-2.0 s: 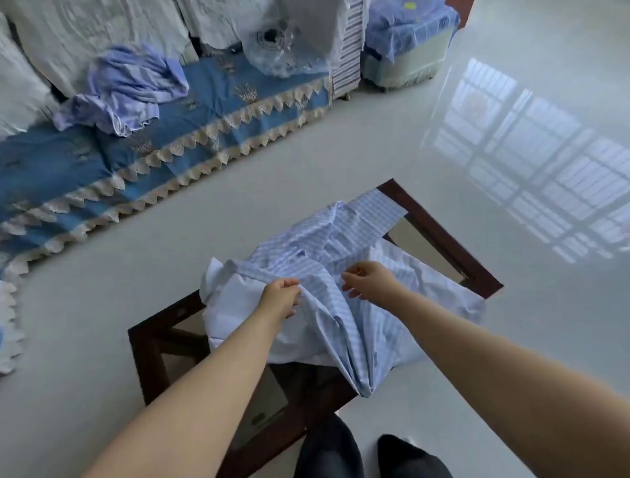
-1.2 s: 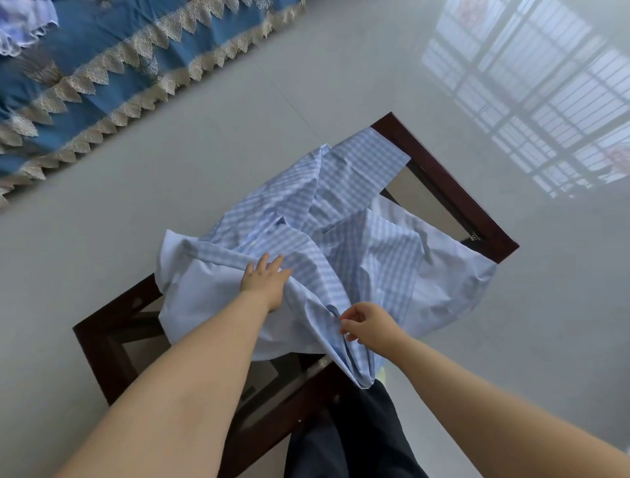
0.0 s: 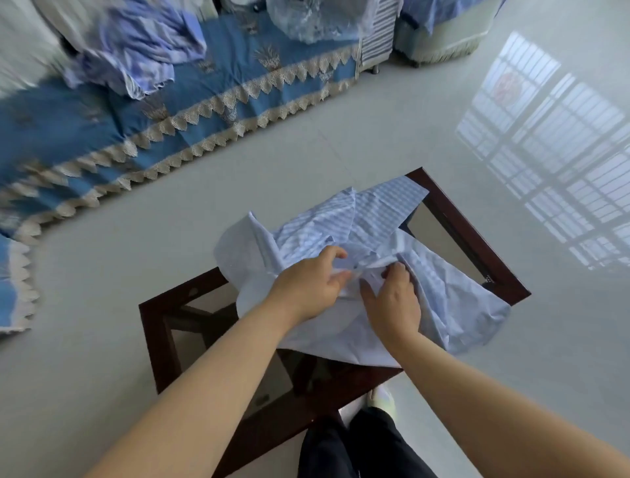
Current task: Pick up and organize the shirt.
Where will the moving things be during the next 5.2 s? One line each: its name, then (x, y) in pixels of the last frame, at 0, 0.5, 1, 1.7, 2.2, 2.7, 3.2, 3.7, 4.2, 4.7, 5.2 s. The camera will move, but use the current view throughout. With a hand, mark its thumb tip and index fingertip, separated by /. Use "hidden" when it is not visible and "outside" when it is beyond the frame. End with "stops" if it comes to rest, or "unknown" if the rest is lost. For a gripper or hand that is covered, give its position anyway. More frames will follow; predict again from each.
light blue checked shirt: (354, 276) (345, 295) (347, 268) (377, 303) (375, 260) (401, 292) (379, 251) (366, 295) (374, 273) (368, 275) (383, 303)
left hand: (352, 272)/(346, 252) (245, 141)/(239, 172) (142, 67)/(157, 90) (331, 220)/(306, 218) (252, 141)/(244, 158) (348, 184)/(330, 177) (222, 146)/(209, 157) (323, 150)/(305, 136) (262, 191)/(257, 169) (231, 175)/(240, 187) (327, 186)/(341, 176)
right hand: (366, 278)/(386, 268) (419, 188)/(421, 187) (424, 105)/(416, 115) (375, 141)/(385, 160) (482, 79)/outside (391, 144)/(406, 157) (460, 37)/(452, 22) (360, 128)/(366, 134) (374, 113)/(391, 115) (414, 108)/(416, 85) (348, 177)/(360, 181)

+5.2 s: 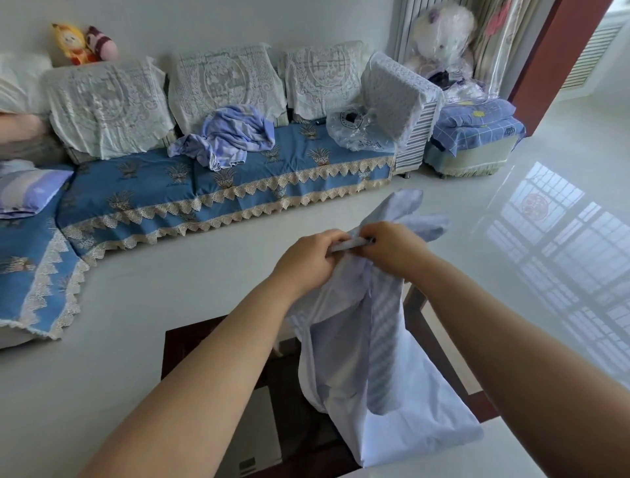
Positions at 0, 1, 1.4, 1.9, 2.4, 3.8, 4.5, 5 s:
light blue checked shirt: (369, 340) (364, 322) (371, 320) (364, 320) (364, 326) (355, 348) (362, 346) (362, 352)
left hand: (341, 248)/(350, 244) (286, 265)/(312, 262) (374, 280)/(342, 247) (378, 257)/(380, 263) (363, 276)/(343, 290) (361, 330)/(345, 319) (348, 304)/(342, 310) (328, 290)/(328, 272)
right hand: (355, 246)/(363, 250) (401, 239)/(375, 205) (387, 216)/(383, 192) (384, 227)/(375, 202) (417, 234)/(394, 230) (373, 233)/(363, 239) (346, 298)/(356, 264) (354, 297)/(372, 303)

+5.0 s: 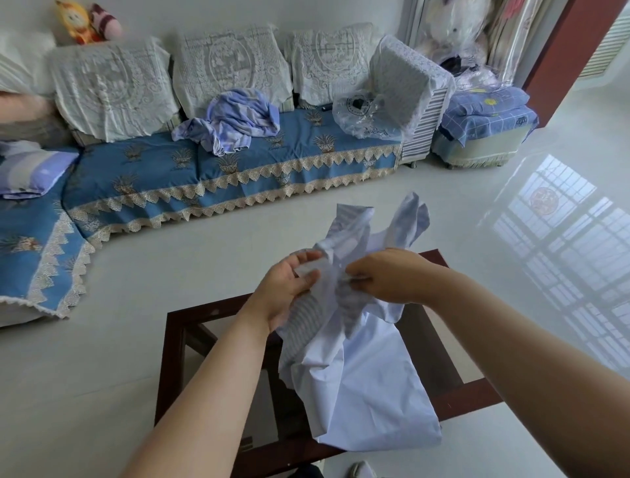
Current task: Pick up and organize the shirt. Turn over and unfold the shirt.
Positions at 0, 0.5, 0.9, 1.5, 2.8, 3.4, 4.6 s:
light blue checked shirt: (352, 335) (351, 340) (348, 344) (349, 344) (320, 194) (325, 214) (314, 225)
left hand: (322, 273)/(323, 256) (320, 255)/(298, 231) (323, 264)/(335, 259) (332, 265)/(337, 249) (296, 57)/(279, 67) (329, 163)/(292, 146) (221, 149)/(226, 158)
right hand: (347, 280)/(364, 286) (330, 286)/(325, 295) (302, 290)/(297, 288) (321, 249)/(329, 233) outside outside outside

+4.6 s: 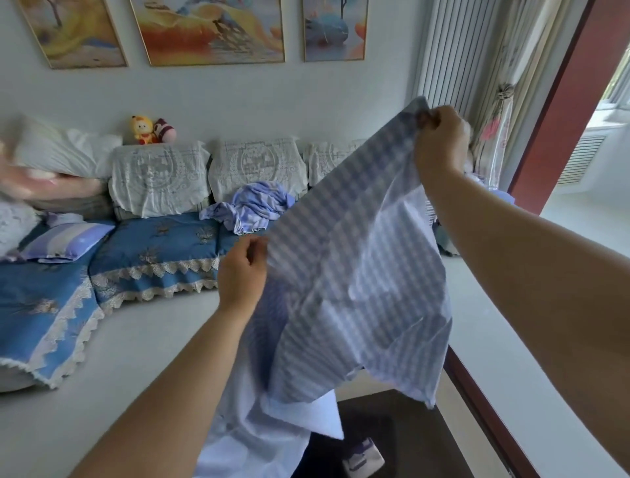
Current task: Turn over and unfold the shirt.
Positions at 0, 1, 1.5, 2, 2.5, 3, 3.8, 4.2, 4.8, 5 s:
light blue checked shirt: (330, 301) (355, 332) (355, 344) (342, 371) (338, 399) (336, 407) (329, 410) (325, 402) (326, 398) (321, 389)
left hand: (265, 239)/(266, 245) (275, 319)/(248, 339) (258, 317)/(246, 308) (337, 243)/(332, 252) (332, 262)/(330, 258) (339, 273)/(341, 278) (330, 264)/(332, 270) (319, 245)/(324, 255) (325, 247)/(330, 261) (317, 235)/(321, 247)
right hand: (436, 119)/(425, 120) (438, 156)/(434, 165) (392, 175)/(390, 190) (339, 235)/(342, 239) (335, 268)/(345, 254) (340, 270)/(346, 283) (332, 272)/(348, 294) (336, 272)/(354, 270) (339, 278)/(364, 302) (349, 287)/(358, 303)

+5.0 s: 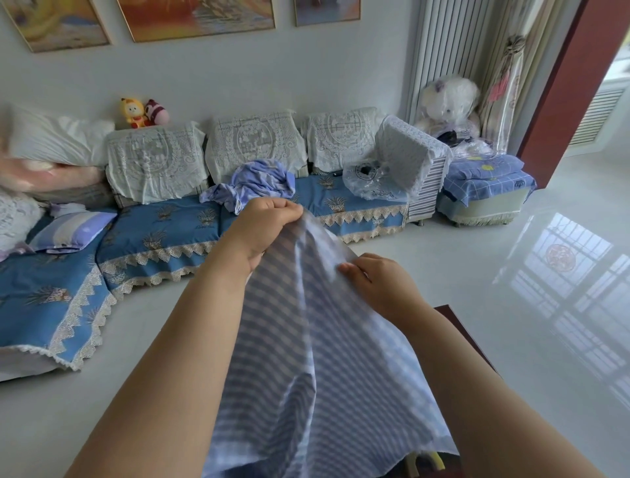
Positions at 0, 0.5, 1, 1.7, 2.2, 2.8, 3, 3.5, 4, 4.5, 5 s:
light blue checked shirt: (315, 365) (296, 344) (333, 266) (302, 253) (307, 279) (322, 306) (322, 318) (308, 305) (303, 311) (314, 299) (287, 229)
left hand: (304, 210)/(309, 222) (234, 149)/(242, 160) (185, 165)/(192, 155) (117, 98)/(126, 100) (121, 141)/(133, 149) (355, 190)/(342, 175) (342, 222)/(331, 220) (276, 185)/(260, 198) (252, 177)/(243, 194) (222, 205)/(220, 218) (169, 80)/(176, 80)
right hand: (341, 262)/(353, 278) (362, 302)/(385, 315) (413, 95)/(417, 114) (371, 112)/(389, 118) (370, 174)/(388, 186) (332, 197)/(340, 208) (317, 206)/(332, 212) (386, 268)/(401, 226) (385, 304)/(398, 292) (455, 198)/(466, 202) (455, 138)/(462, 148)

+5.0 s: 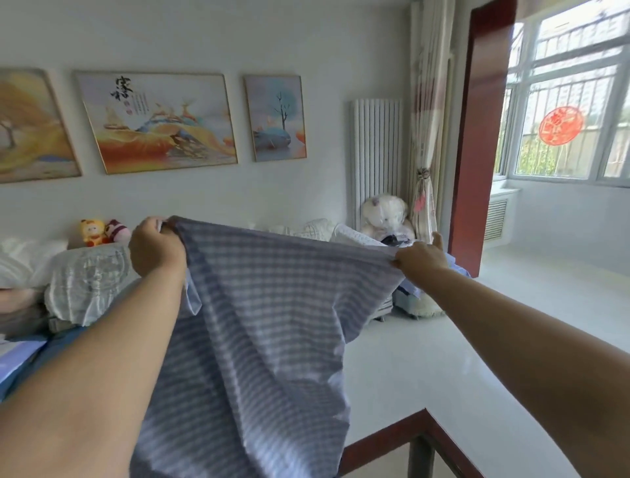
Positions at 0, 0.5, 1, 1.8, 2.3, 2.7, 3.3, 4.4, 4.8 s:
light blue checked shirt: (261, 350) (271, 279) (305, 301) (562, 468) hidden hidden hidden hidden hidden
left hand: (158, 228)/(163, 226) (131, 168)/(142, 180) (162, 196)/(172, 204) (492, 253)/(490, 255) outside outside outside outside unknown
right hand: (394, 258)/(401, 264) (429, 149)/(424, 148) (428, 149)/(443, 127) outside unknown

